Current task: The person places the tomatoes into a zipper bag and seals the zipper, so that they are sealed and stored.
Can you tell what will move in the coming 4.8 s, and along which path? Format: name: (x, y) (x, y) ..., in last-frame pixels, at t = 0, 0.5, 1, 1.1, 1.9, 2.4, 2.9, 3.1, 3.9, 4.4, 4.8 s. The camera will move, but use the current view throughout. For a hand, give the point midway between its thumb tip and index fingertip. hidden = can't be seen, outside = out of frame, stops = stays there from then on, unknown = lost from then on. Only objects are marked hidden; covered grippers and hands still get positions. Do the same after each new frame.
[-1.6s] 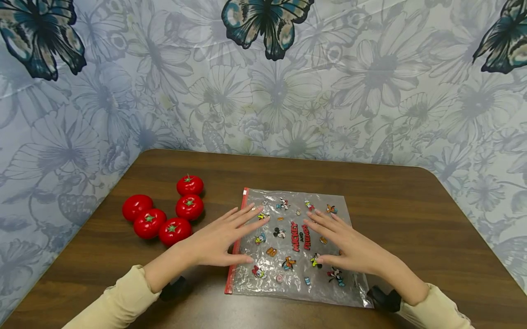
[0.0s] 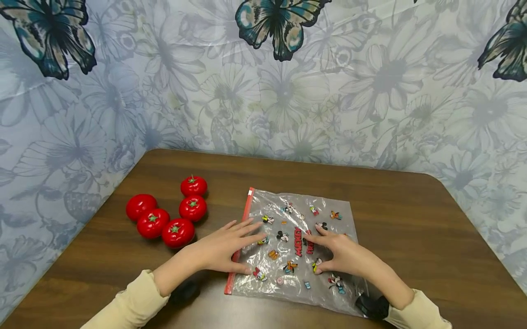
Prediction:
left hand: (258, 255) (252, 252) (236, 237) (235, 238) (247, 252) (247, 256) unknown
right hand: (309, 255) (311, 259) (312, 256) (312, 256) (312, 257) (311, 253) (259, 240) (246, 239) (259, 234) (272, 230) (274, 230)

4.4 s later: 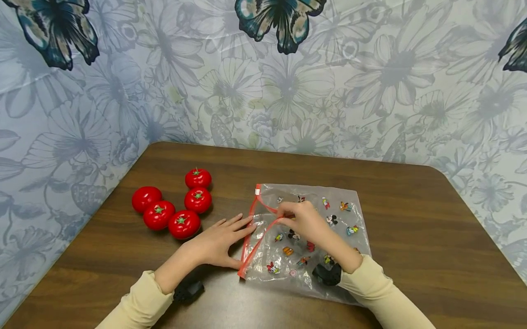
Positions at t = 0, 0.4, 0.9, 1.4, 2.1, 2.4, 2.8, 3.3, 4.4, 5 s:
red tomato: (184, 225) (184, 225) (184, 225) (184, 225) (184, 225) (184, 225) (187, 223) (198, 226) (207, 230) (214, 231)
left hand: (251, 248) (250, 244) (251, 242) (208, 225) (168, 230) (173, 227) (184, 226) (196, 228) (206, 232) unknown

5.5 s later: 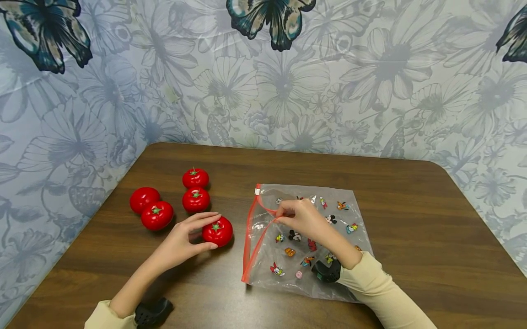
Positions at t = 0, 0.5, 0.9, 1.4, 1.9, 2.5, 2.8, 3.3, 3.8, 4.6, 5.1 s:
red tomato: (217, 231) (233, 233) (243, 233) (254, 232) (259, 233) (258, 234) (260, 233) (264, 233) (268, 232) (282, 233) (292, 236)
left hand: (217, 234) (232, 234) (242, 234) (254, 234) (259, 234) (246, 231) (247, 233) (252, 233) (256, 232) (268, 229) (273, 235)

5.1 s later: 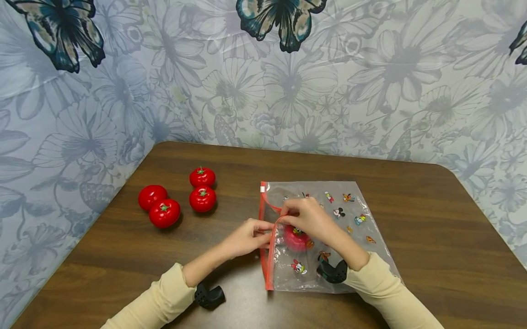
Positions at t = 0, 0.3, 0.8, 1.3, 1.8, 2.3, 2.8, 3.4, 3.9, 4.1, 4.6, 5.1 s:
red tomato: (297, 237) (302, 239) (314, 249) stops
red tomato: (203, 199) (203, 199) (203, 199) (203, 199) (203, 199) (203, 203) (203, 203) (203, 204) (213, 210) (221, 210) (242, 220) (257, 229)
left hand: (278, 235) (280, 239) (274, 234) (214, 200) (201, 194) (200, 198) (198, 199) (199, 204) (210, 209) (219, 211) (242, 221) (257, 230)

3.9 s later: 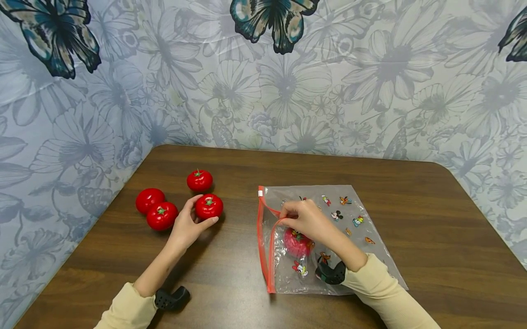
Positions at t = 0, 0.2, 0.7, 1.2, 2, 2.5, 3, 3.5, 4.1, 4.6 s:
red tomato: (209, 207) (216, 208) (237, 217) (252, 226) (264, 232) (268, 233) (268, 234) (269, 233) (274, 232) (283, 233)
left hand: (207, 207) (215, 209) (237, 219) (252, 227) (264, 234) (268, 235) (266, 234) (256, 235) (262, 234) (272, 233)

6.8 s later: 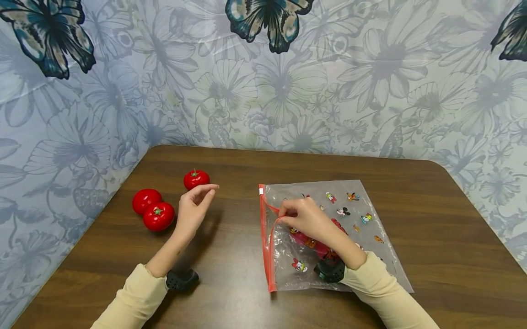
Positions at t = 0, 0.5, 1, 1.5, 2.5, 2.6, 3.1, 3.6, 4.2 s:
red tomato: (196, 180) (196, 180) (197, 180) (197, 180) (201, 182) (203, 183) (219, 189) (236, 208) (255, 227)
left hand: (215, 189) (203, 174) (193, 173) (195, 176) (200, 178) (201, 179) (220, 186) (238, 207) (258, 229)

